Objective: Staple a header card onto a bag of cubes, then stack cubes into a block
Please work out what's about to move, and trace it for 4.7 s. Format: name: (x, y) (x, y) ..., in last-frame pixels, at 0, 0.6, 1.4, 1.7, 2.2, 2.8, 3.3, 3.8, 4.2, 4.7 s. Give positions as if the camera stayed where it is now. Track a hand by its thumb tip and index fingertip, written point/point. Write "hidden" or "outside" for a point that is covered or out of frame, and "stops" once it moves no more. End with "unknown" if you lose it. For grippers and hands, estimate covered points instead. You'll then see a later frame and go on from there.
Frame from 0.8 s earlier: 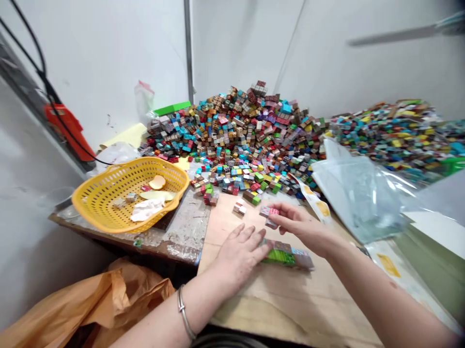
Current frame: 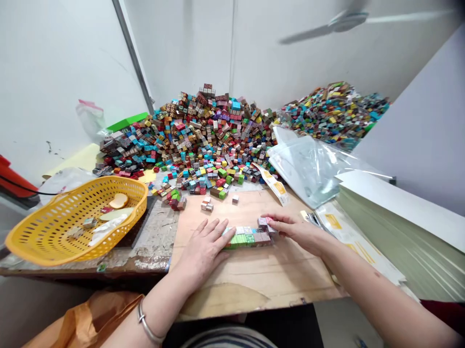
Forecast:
single grey cube: (235, 200) (235, 200) (235, 197) (239, 204) (254, 227) (256, 228) hidden hidden hidden hidden
left hand: (228, 251)/(235, 229) (228, 251)/(235, 230) (229, 251)/(236, 230) (228, 249)/(235, 230) (228, 250)/(234, 230) (228, 250)/(234, 230) (228, 251)/(234, 229) (245, 253)/(247, 224) (260, 243)/(262, 227) (264, 248)/(263, 225)
right hand: (268, 220)/(260, 217) (271, 232)/(267, 220) (230, 196)/(231, 192) (236, 204)/(236, 205) (255, 227)/(250, 223) (257, 228)/(253, 227) (267, 232)/(263, 214) (272, 246)/(277, 222) (277, 245)/(276, 226) (271, 248)/(268, 227)

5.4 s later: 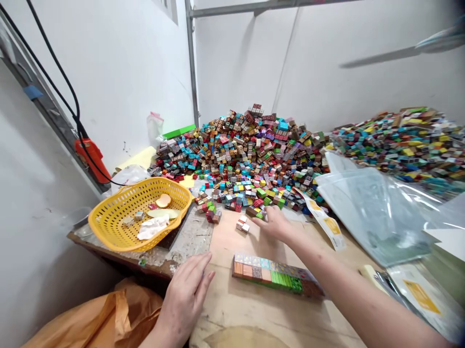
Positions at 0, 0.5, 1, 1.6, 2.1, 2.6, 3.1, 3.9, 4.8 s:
grey, yellow and green cube cluster: (256, 212) (253, 209) (248, 264) (249, 264) (249, 264) (249, 264) hidden hidden hidden
yellow and blue cube cluster: hidden hidden hidden (241, 200) (240, 197) (251, 198) (281, 264) (278, 269) (278, 269)
left hand: (209, 275)/(212, 255) (192, 294)/(197, 275) (218, 301)/(221, 271) (195, 305)/(197, 282) (188, 298)/(192, 279) (188, 303)/(194, 282) (248, 290)/(257, 259) (262, 291)/(267, 265) (254, 279)/(265, 264)
right hand: (254, 217)/(262, 214) (248, 213)/(255, 208) (246, 275)/(244, 257) (252, 208)/(248, 205) (241, 203)/(244, 193) (251, 206)/(249, 188) (295, 276)/(276, 253) (263, 204)/(266, 191) (253, 200)/(253, 184)

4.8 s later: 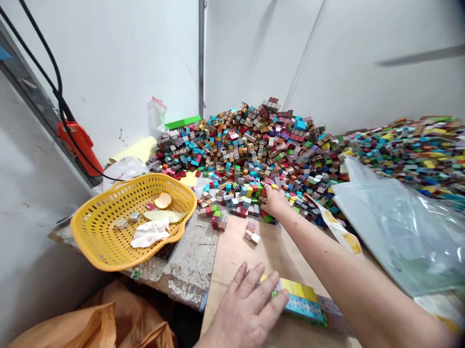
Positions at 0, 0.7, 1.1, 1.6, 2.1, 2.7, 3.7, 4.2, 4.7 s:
green and brown cube cluster: (264, 196) (301, 227) (295, 231) (295, 231) (305, 234) (325, 247) (328, 252) (298, 237) (283, 245)
right hand: (263, 205)/(264, 188) (286, 221)/(289, 215) (272, 201)/(262, 187) (288, 204)/(288, 205) (302, 237)/(296, 231) (300, 243)/(305, 231) (307, 247)/(306, 245) (282, 236)/(285, 232) (292, 237)/(292, 239)

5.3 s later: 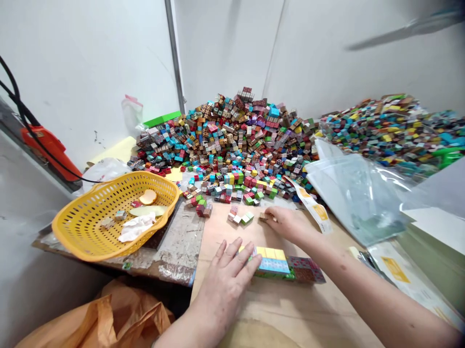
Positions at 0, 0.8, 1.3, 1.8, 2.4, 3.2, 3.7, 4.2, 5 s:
green and brown cube cluster: (246, 219) (253, 220) (306, 256) (301, 265) (299, 263) hidden hidden hidden (298, 262)
red, grey and green cube strip: hidden hidden (195, 197) (195, 197) (195, 197) (195, 197) (191, 201) (201, 188) (336, 268)
single orange cube: (262, 217) (270, 214) (276, 212) stops
left hand: (247, 275)/(261, 257) (244, 273)/(261, 257) (248, 273)/(263, 257) (265, 282)/(274, 254) (281, 291)/(290, 257) (281, 277)/(290, 262) (280, 270)/(283, 261) unknown
right hand: (267, 218)/(266, 220) (257, 226)/(255, 219) (308, 267)/(305, 254) (310, 282)/(302, 247) (307, 276)/(304, 255) (258, 227)/(256, 210) (191, 209)/(192, 197) (199, 196)/(200, 194) (332, 271)/(319, 256)

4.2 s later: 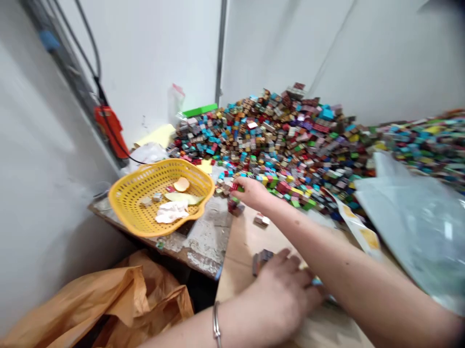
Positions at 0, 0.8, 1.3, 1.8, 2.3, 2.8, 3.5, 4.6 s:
red, grey and green cube strip: (238, 186) (406, 315) (376, 299) (376, 303) (374, 300) stops
single orange cube: (312, 226) (312, 226) (312, 226) (312, 226) (312, 226) (312, 224) (377, 311) (400, 332)
right hand: (233, 193)/(234, 191) (396, 316)/(376, 292) (378, 304)/(355, 281) (376, 301)/(351, 281) (375, 276)/(361, 257) (307, 224)/(309, 222) (381, 322)/(377, 295) outside/(400, 321)

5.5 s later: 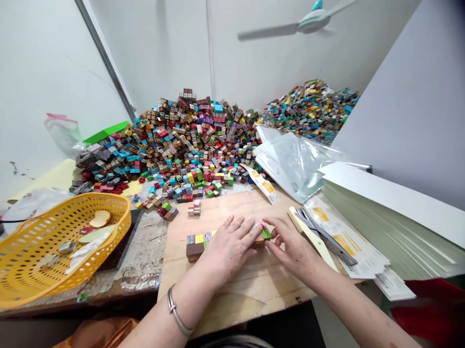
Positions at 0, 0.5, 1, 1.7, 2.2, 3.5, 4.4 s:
maroon, grey and green cube clump: (167, 211) (167, 211) (167, 211) (166, 212) (165, 212) (210, 213) (213, 213)
left hand: (257, 251)/(262, 225) (254, 242)/(255, 220) (257, 244)/(250, 216) (164, 233)/(152, 221) (168, 220)/(162, 210) (181, 234)/(182, 218) (182, 235)/(184, 220)
right hand: (270, 239)/(261, 222) (261, 237)/(255, 223) (242, 214)/(239, 197) (170, 209)/(164, 211) (170, 206)/(162, 204) (208, 212)/(206, 207) (214, 215)/(210, 214)

